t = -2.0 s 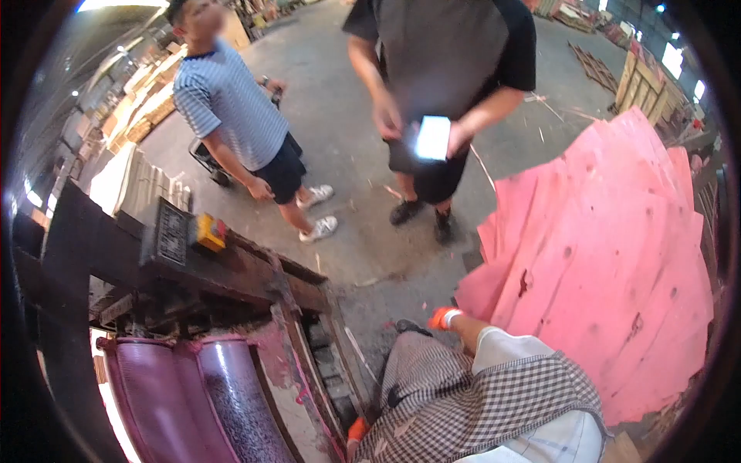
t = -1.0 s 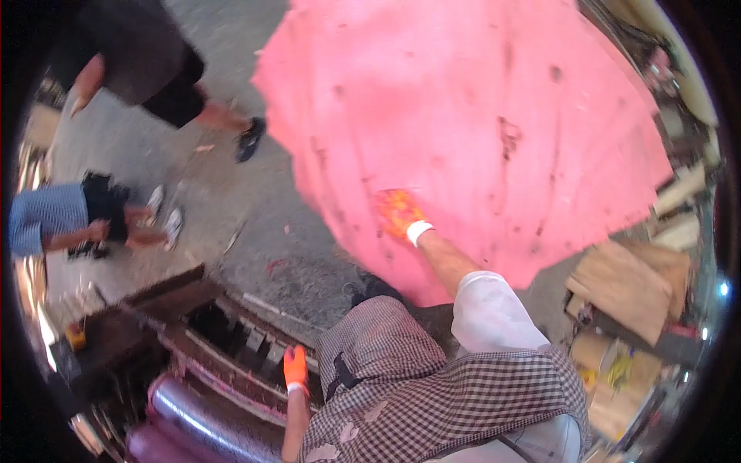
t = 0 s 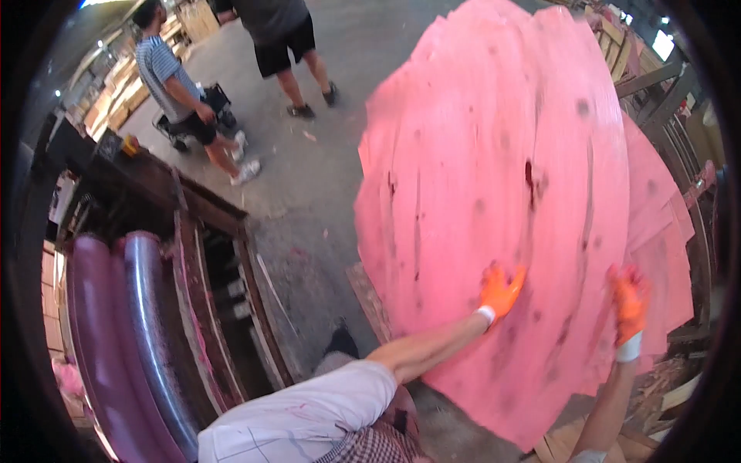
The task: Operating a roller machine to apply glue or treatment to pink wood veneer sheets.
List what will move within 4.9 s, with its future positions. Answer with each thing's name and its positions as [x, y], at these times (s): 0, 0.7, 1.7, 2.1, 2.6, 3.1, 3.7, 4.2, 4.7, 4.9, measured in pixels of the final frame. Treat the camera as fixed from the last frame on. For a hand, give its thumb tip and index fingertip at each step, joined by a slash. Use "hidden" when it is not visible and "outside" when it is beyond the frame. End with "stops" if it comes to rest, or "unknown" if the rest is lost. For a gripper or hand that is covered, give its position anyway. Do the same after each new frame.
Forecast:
pink veneer sheet with dark knots: [509, 220] [499, 202] [513, 221] stops
plain pink veneer sheet: hidden hidden hidden hidden hidden hidden [143, 393] [176, 390] [222, 353] [218, 363]
left hand: [519, 272]/[493, 262] [343, 355]/[345, 353] [293, 377]/[297, 378] [337, 449]/[335, 446] [304, 422]/[311, 424] [200, 434]/[205, 429] [233, 423]/[217, 409] outside [222, 460]/[226, 445] [224, 453]/[227, 438]
right hand: [628, 284]/[625, 269] [533, 267]/[532, 246] [498, 275]/[491, 262] [495, 277]/[490, 273] [471, 282]/[481, 261] [535, 297]/[556, 277] [535, 297]/[552, 274] [506, 284]/[512, 280] [477, 336]/[478, 326] [434, 373]/[441, 357]

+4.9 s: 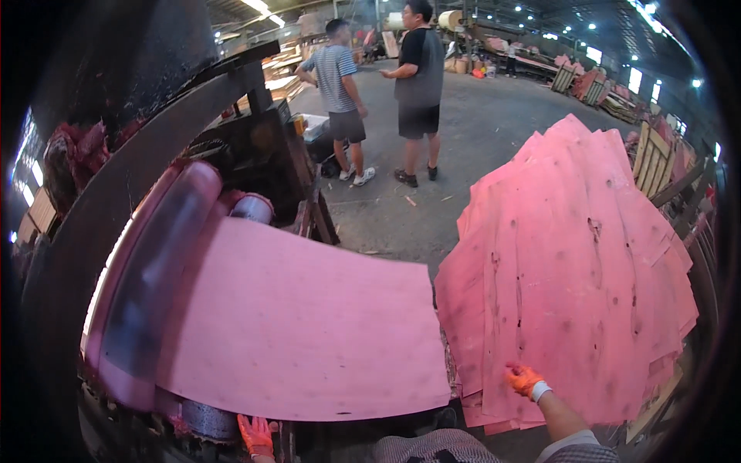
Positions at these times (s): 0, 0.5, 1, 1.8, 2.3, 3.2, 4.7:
plain pink veneer sheet: [307, 330] [346, 330] [518, 248] [571, 295] [555, 294] stops
pink veneer sheet with split end: hidden [219, 293] [219, 293] [313, 328] [292, 321] [587, 295] [577, 310]
pink veneer sheet with pale patch: hidden hidden hidden hidden hidden [239, 308] [322, 329]
left hand: [236, 421]/[244, 412] [303, 375]/[297, 369] [609, 279]/[606, 279] [240, 398]/[226, 404] [231, 396]/[239, 392] [685, 325]/[695, 292] [225, 406]/[239, 399]
right hand: [507, 373]/[510, 367] [483, 400]/[481, 388] [520, 375]/[520, 363] [519, 357]/[513, 357] [401, 380]/[406, 361] [640, 387]/[647, 380] [571, 363]/[578, 344]

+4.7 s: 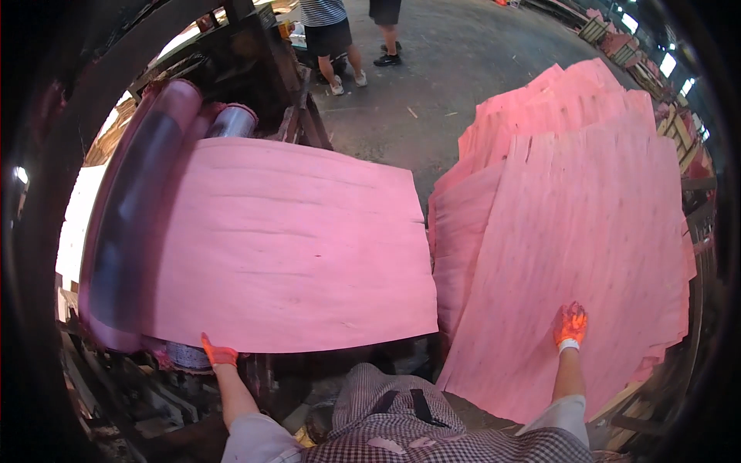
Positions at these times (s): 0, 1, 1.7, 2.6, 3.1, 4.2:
pink veneer sheet with split end: [573, 266] [479, 389] stops
pink veneer sheet with pale patch: [295, 243] [589, 276] [563, 292] [544, 311] [532, 306] [545, 385]
left hand: [201, 334]/[214, 324] [616, 380]/[629, 356] [271, 349]/[255, 338] [260, 353]/[249, 353] [285, 345]/[270, 329] [421, 437]/[415, 430]
right hand: [555, 321]/[566, 302] [499, 363]/[502, 347] [496, 382]/[497, 380] [553, 401]/[553, 394] [529, 407]/[539, 396] [556, 431]/[566, 419]

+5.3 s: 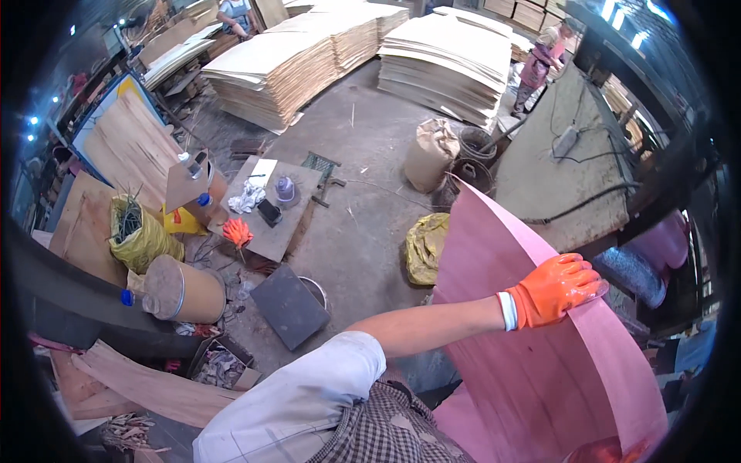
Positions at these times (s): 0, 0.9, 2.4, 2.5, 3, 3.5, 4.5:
pink veneer sheet with pale patch: [544, 341] [496, 146] outside outside outside [467, 6] [472, 37]
left hand: [573, 304]/[601, 284] [497, 91]/[506, 64] [429, 31]/[434, 24] [420, 32]/[425, 29] [418, 31]/[418, 33] [440, 31]/[442, 33] [433, 92]/[435, 100]

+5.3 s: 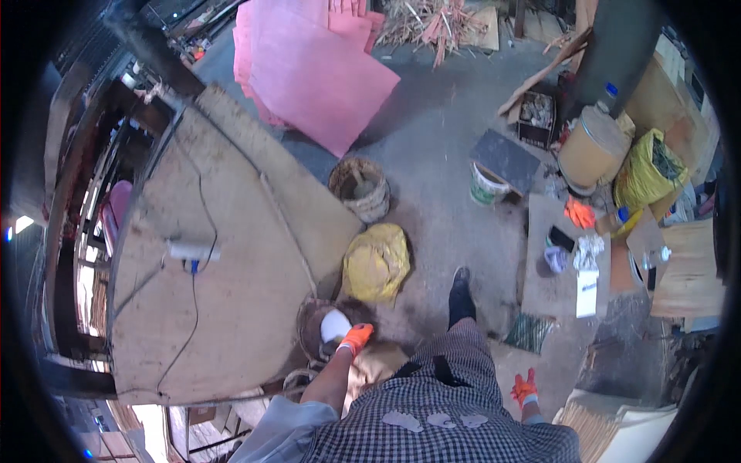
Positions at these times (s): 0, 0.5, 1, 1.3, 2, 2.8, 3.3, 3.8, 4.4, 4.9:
pink veneer sheet with split end: [318, 75] [318, 75] [318, 75] [318, 75] [305, 71] [284, 46] [274, 66] [274, 66] hidden hidden
glue scraper with orange handle: hidden hidden [230, 174] [230, 174] [230, 174] [230, 174] hidden hidden [157, 167] [151, 193]
left hand: [371, 325]/[370, 330] [376, 229]/[377, 237] [351, 150]/[354, 159] [325, 114]/[325, 124] [299, 103]/[302, 112] [276, 44]/[281, 47] [223, 175]/[205, 184] [215, 192]/[214, 206] [171, 138]/[162, 144] [211, 176]/[221, 184]
right hand: [519, 375]/[528, 369] [515, 198]/[514, 193] [396, 62]/[403, 63] [351, 38]/[355, 34] [331, 46]/[331, 51] [287, 28]/[276, 27] [295, 40]/[283, 38] [239, 102]/[242, 104] [165, 154]/[167, 162] [163, 183]/[161, 187]

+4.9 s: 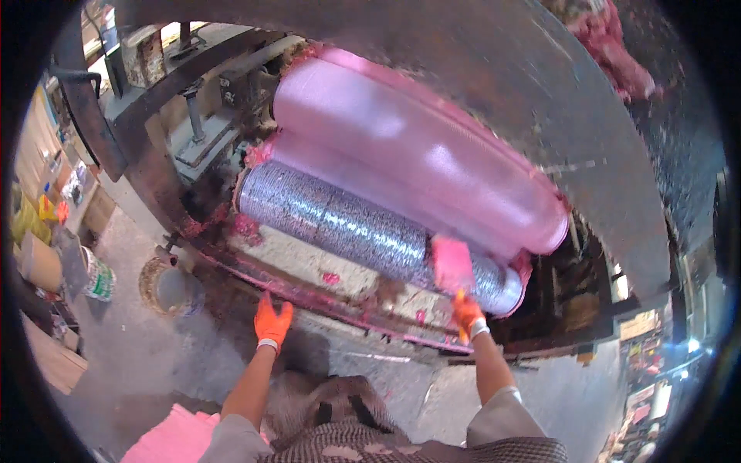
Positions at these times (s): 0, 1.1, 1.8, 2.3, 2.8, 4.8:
glue scraper with orange handle: [454, 272] [533, 178] [437, 146] [524, 222] [509, 178] [422, 127]
left hand: [288, 305]/[266, 290] [265, 289]/[249, 294] [260, 300]/[243, 304] [258, 300]/[245, 305] [249, 313]/[232, 319] [256, 311]/[238, 319]
right hand: [455, 309]/[457, 300] [545, 197]/[546, 191] [459, 173]/[460, 168] [548, 247]/[548, 239] [508, 195]/[510, 192] [439, 130]/[445, 139]

